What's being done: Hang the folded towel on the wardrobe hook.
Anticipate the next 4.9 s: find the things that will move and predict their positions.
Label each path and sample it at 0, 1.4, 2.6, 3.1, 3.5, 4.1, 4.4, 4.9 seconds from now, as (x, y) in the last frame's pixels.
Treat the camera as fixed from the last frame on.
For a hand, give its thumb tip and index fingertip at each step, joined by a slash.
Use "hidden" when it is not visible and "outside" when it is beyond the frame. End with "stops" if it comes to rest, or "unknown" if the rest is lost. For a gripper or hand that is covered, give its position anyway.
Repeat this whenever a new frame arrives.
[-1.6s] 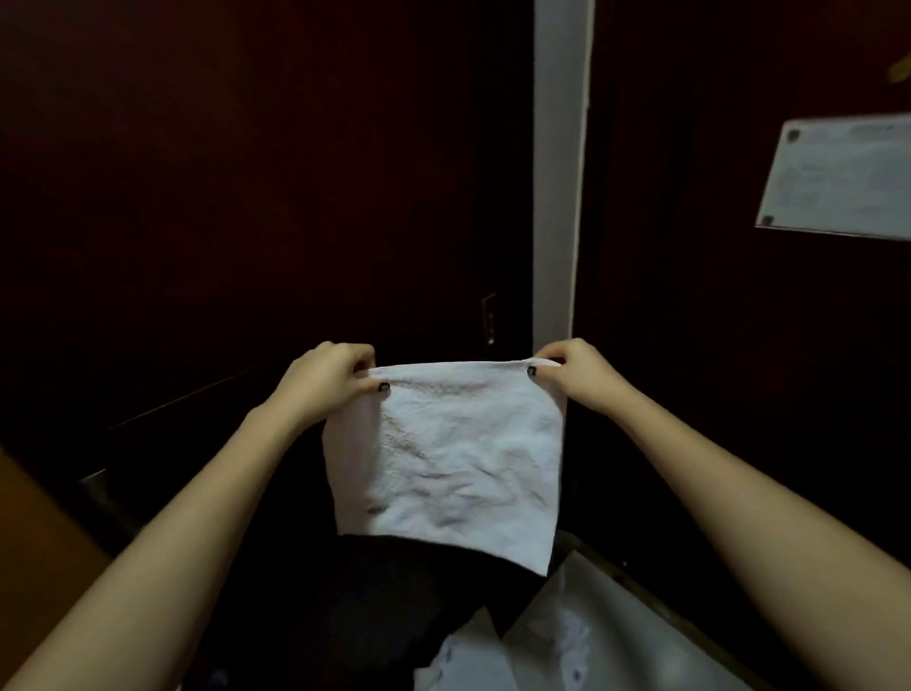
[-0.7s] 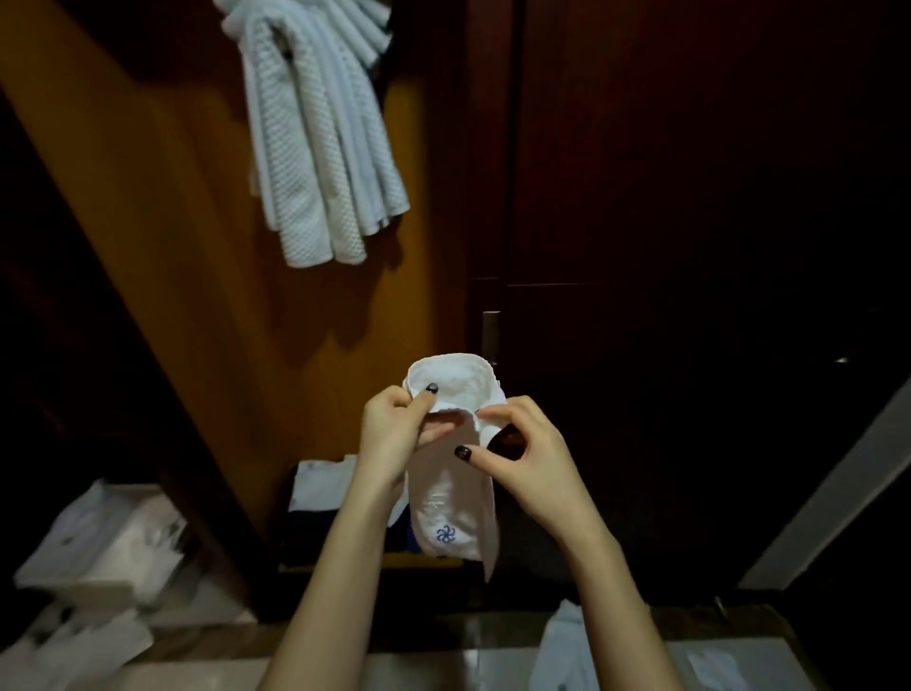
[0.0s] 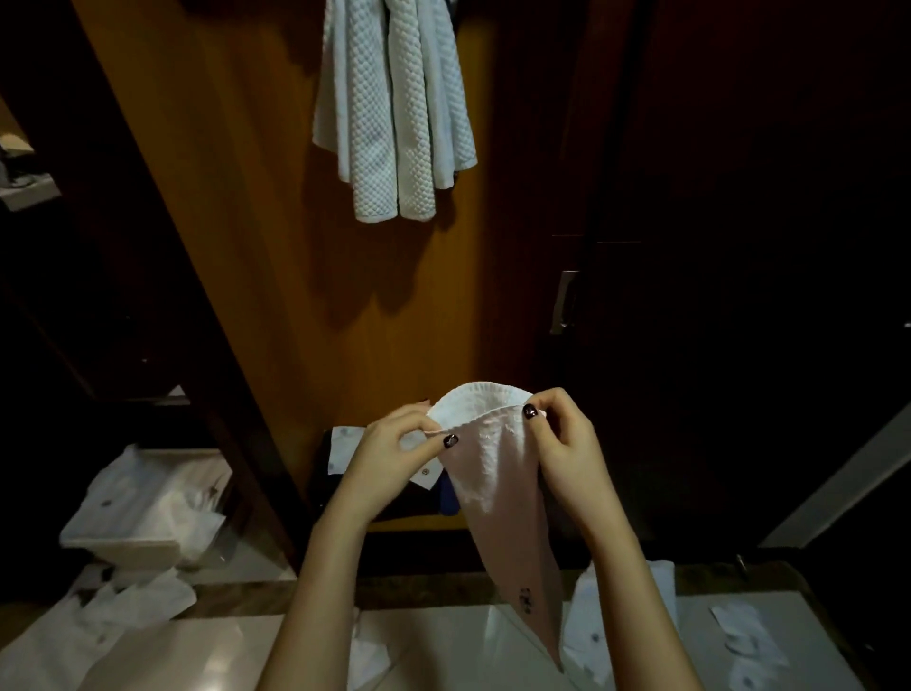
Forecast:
small white towel with blue flower logo: (498, 499) (449, 501) (450, 476) (458, 395) (473, 318) (486, 317) (476, 326) (453, 311)
left hand: (454, 435)/(449, 449) (439, 437)/(435, 444) (438, 404)/(431, 383) (445, 337)/(458, 320) (455, 233)/(460, 209) (429, 236)/(435, 218) (431, 236)/(433, 213) (428, 208)/(429, 183)
right hand: (529, 409)/(520, 417) (478, 437)/(470, 416) (460, 389)/(466, 402) (506, 352)/(499, 350) (501, 387)/(519, 406) (571, 370)/(588, 411) (548, 392)/(553, 387) (494, 397)/(496, 423)

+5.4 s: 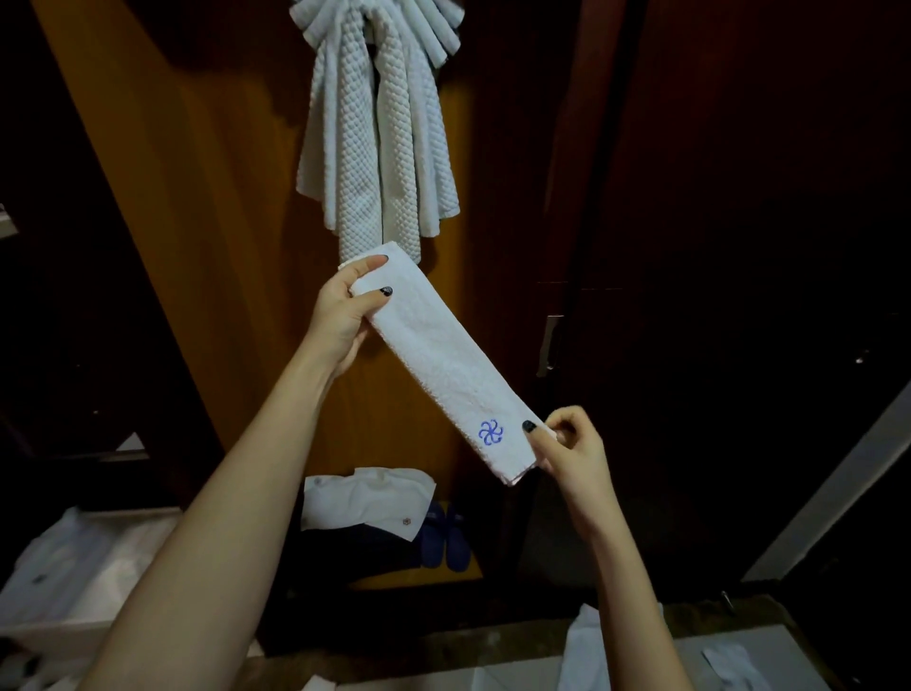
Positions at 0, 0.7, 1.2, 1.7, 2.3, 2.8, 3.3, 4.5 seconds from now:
small white towel with blue flower logo: (444, 359) (398, 204) (359, 9) outside outside outside stops
left hand: (389, 295)/(387, 262) (302, 205)/(304, 173) (256, 25)/outside outside outside outside outside outside
right hand: (527, 427)/(538, 430) (520, 228)/(501, 202) (482, 36)/(472, 17) outside outside outside outside outside

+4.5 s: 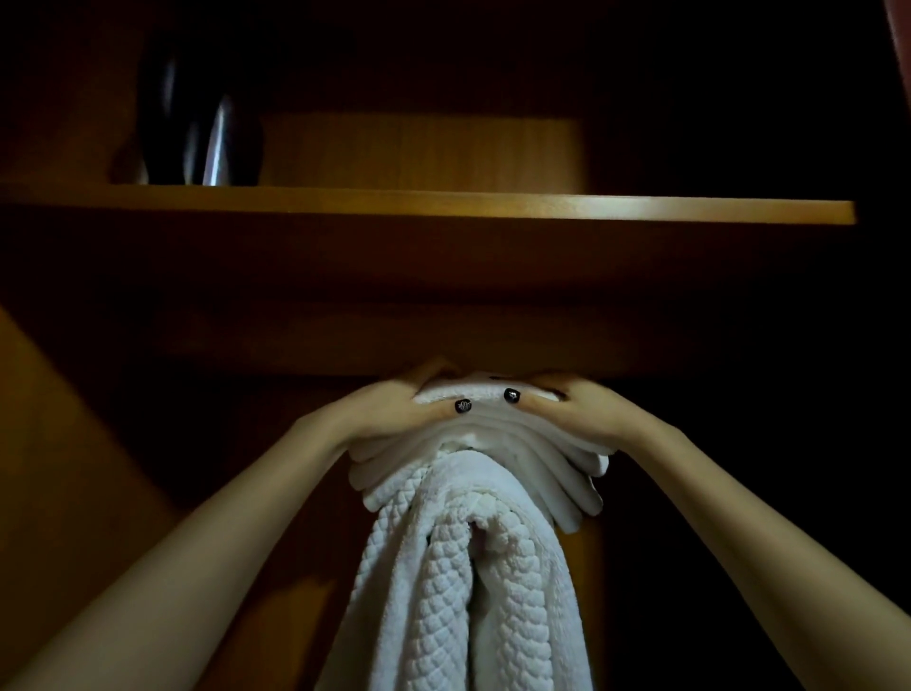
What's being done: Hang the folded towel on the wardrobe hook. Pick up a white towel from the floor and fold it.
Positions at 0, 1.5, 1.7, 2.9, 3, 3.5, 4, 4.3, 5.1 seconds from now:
left hand: (470, 400)/(461, 376) (480, 401)/(452, 427) (443, 390)/(454, 374) outside/(748, 686) outside unknown
right hand: (509, 388)/(492, 380) (509, 392)/(514, 422) (512, 387)/(499, 382) outside outside unknown

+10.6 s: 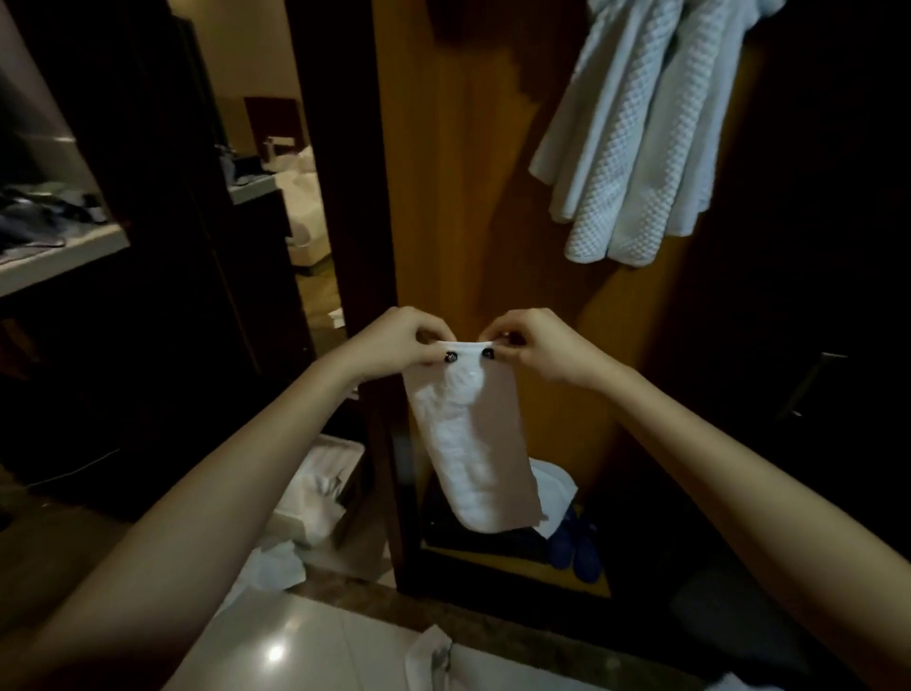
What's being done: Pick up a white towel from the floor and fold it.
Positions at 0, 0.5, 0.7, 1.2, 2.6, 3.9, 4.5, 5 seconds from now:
small white towel with blue flower logo: (474, 435) (535, 417) (550, 436) (565, 382) (584, 370) (576, 390) (553, 399) (590, 375)
left hand: (452, 355)/(461, 354) (544, 339)/(523, 337) (559, 338)/(533, 333) (553, 323)/(575, 297) (593, 258)/(621, 222) (583, 306)/(555, 309) (595, 307)/(557, 305) (591, 312)/(621, 280)
right hand: (487, 349)/(478, 342) (564, 341)/(565, 333) (569, 336)/(570, 328) (585, 289)/(592, 280) (615, 268)/(606, 277) (615, 296)/(630, 306) (593, 301)/(592, 305) (636, 257)/(655, 266)

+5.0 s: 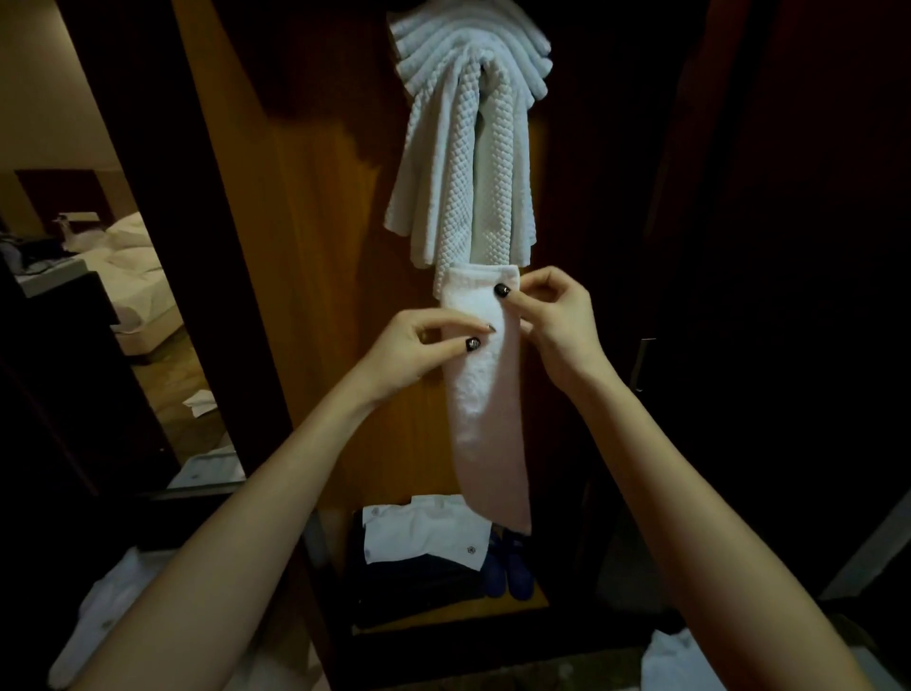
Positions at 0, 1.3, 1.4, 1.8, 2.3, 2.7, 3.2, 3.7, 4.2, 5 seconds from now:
small white towel with blue flower logo: (485, 396) (457, 337) (458, 342) (460, 343) (457, 348) (473, 334) (478, 163) (488, 21) (476, 35) (481, 39)
left hand: (472, 342)/(490, 310) (436, 276)/(420, 243) (435, 279)/(423, 244) (452, 268)/(445, 236) (409, 298)/(389, 268) (400, 297)/(399, 273) (382, 160)/(382, 127) (397, 25)/outside (393, 47)/(397, 32) (446, 63)/(446, 40)
right hand: (496, 289)/(513, 295) (504, 406)/(515, 414) (500, 413)/(506, 409) (482, 418)/(482, 445) (525, 404)/(522, 384) (572, 360)/(571, 366) (591, 171)/(578, 152) (583, 33)/(576, 4) (551, 37)/(543, 28) (519, 56)/(507, 72)

